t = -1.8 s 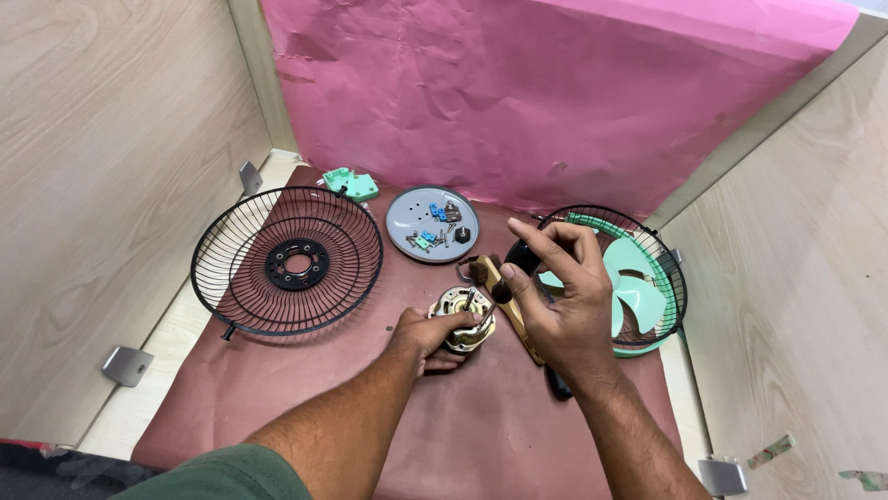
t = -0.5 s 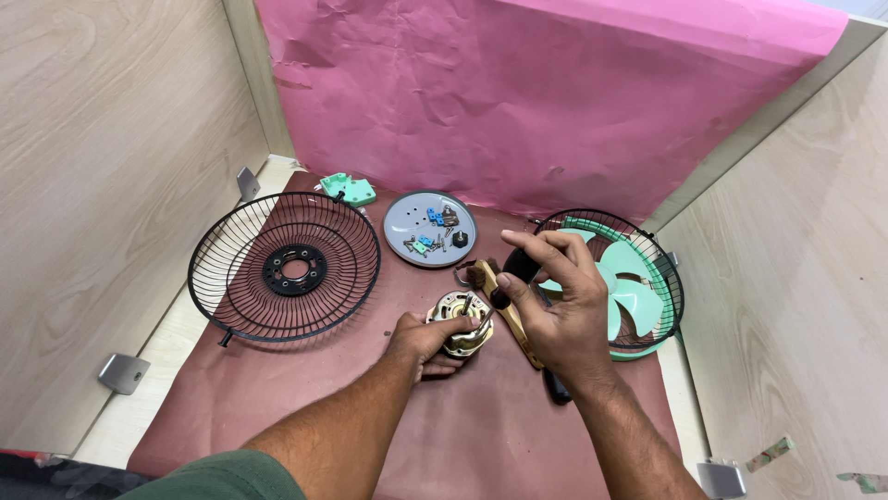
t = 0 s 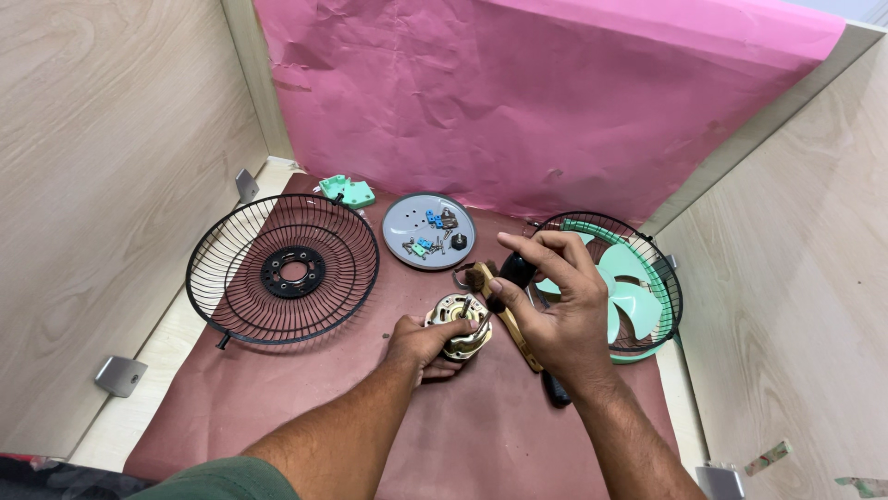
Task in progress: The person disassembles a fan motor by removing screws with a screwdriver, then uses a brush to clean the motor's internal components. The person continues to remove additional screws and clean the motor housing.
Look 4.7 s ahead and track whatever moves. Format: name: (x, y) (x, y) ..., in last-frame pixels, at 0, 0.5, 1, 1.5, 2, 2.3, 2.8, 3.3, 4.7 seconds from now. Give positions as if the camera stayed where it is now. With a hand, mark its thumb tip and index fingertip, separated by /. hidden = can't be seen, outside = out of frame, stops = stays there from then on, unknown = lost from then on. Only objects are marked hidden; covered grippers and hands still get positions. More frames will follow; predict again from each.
right hand: (491, 284)/(501, 236) (490, 286)/(495, 239) (492, 290)/(497, 244) (498, 293)/(499, 241) (500, 290)/(491, 230) (488, 283)/(500, 226) (500, 276)/(508, 223) (500, 287)/(494, 229) (517, 267)/(518, 220)

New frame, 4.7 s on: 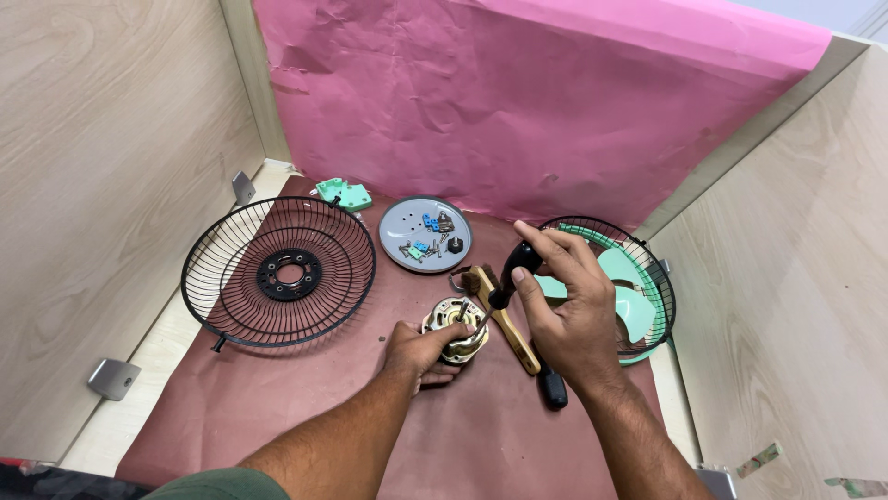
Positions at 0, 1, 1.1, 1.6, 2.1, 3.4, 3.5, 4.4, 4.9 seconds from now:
right hand: (515, 273)/(517, 225) (505, 274)/(516, 228) (510, 278)/(516, 225) (499, 290)/(505, 236) (517, 282)/(523, 225) (498, 283)/(508, 231) (507, 284)/(511, 227) (500, 282)/(507, 230) (501, 275)/(511, 232)

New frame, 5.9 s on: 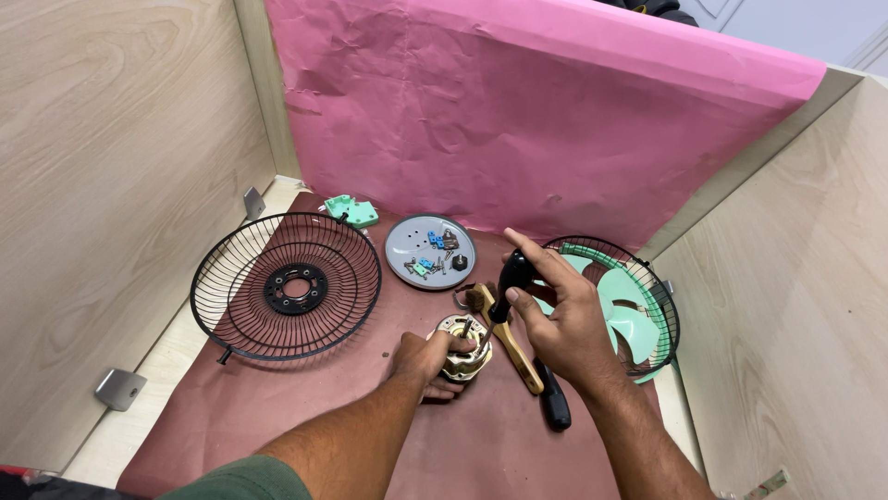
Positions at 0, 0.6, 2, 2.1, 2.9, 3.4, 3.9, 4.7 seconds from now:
right hand: (507, 291)/(505, 229) (509, 294)/(515, 237) (494, 291)/(516, 231) (494, 287)/(522, 231) (499, 283)/(518, 225) (502, 288)/(531, 238) (499, 289)/(514, 243) (489, 284)/(502, 233)

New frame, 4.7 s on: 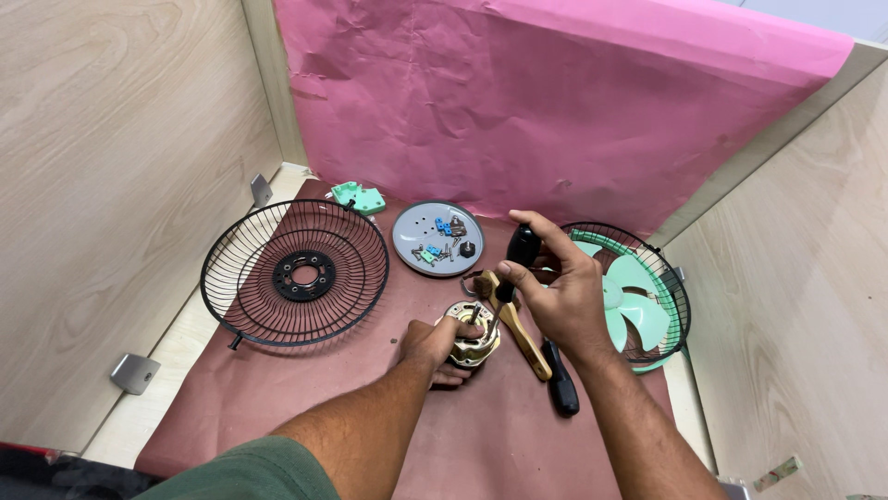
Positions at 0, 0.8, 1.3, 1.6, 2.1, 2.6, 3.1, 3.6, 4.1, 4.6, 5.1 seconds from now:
right hand: (498, 267)/(511, 216) (511, 261)/(523, 212) (494, 263)/(512, 218) (503, 276)/(508, 219) (510, 275)/(520, 216) (515, 254)/(517, 217) (499, 251)/(506, 212) (499, 267)/(512, 220) (513, 247)/(503, 224) (503, 270)/(490, 219) (501, 275)/(486, 228)

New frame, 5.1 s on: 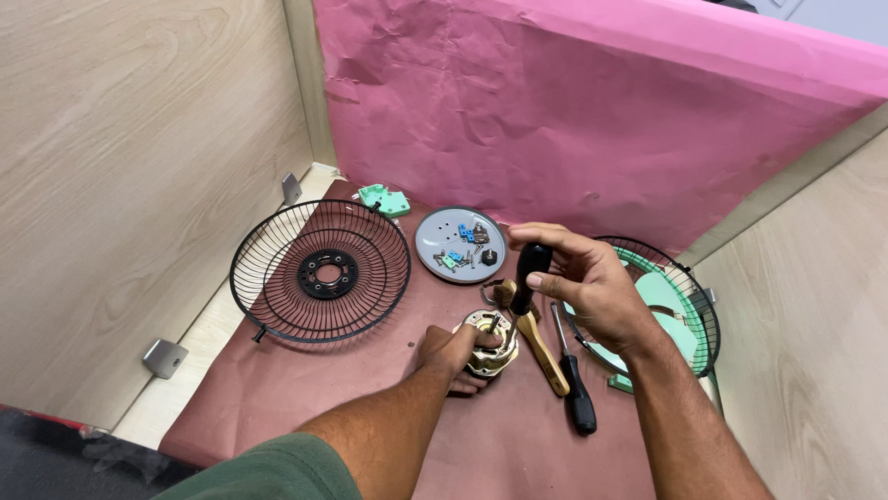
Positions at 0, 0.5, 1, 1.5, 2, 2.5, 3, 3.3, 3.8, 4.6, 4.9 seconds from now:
black-handled screwdriver: (523, 293) (541, 289) (538, 290) (533, 287) (535, 292) (535, 293) (543, 294) (547, 293) (538, 298) (545, 290) (533, 296)
right hand: (527, 285)/(514, 237) (533, 262)/(543, 231) (534, 268)/(537, 228) (539, 273)/(530, 224) (540, 287)/(537, 239) (527, 276)/(537, 239) (550, 280)/(555, 242) (539, 266)/(553, 235) (549, 284)/(550, 242) (543, 264)/(561, 222) (535, 292)/(542, 236)

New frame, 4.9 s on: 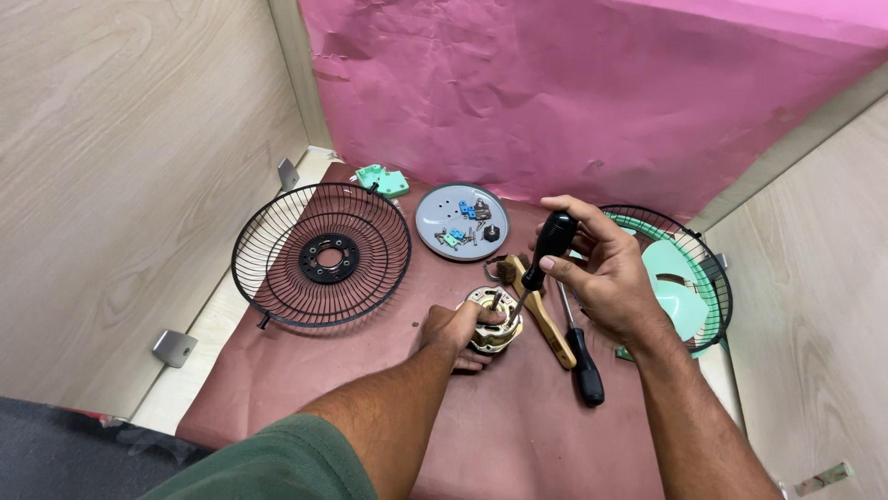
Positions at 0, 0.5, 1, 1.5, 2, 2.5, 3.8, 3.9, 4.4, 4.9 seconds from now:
black-handled screwdriver: (538, 269) (541, 258) (551, 243) (549, 241) (538, 216) (535, 216) (532, 219) (532, 219) (536, 218) (532, 210)
left hand: (500, 319)/(483, 329) (503, 325)/(480, 332) (500, 322)/(475, 330) (477, 317)/(448, 306) (441, 235)/(443, 229) (452, 245)/(461, 235) (443, 243)/(449, 237) (444, 245)/(450, 237) (450, 233)/(446, 228) (462, 225)/(462, 228)
right hand: (541, 266)/(546, 207) (534, 249)/(545, 187) (554, 226)/(576, 168) (555, 226)/(574, 175) (547, 205)/(571, 158) (543, 208)/(564, 166) (539, 213)/(557, 170) (538, 213)/(557, 170) (543, 212)/(563, 168) (542, 199)/(563, 155)

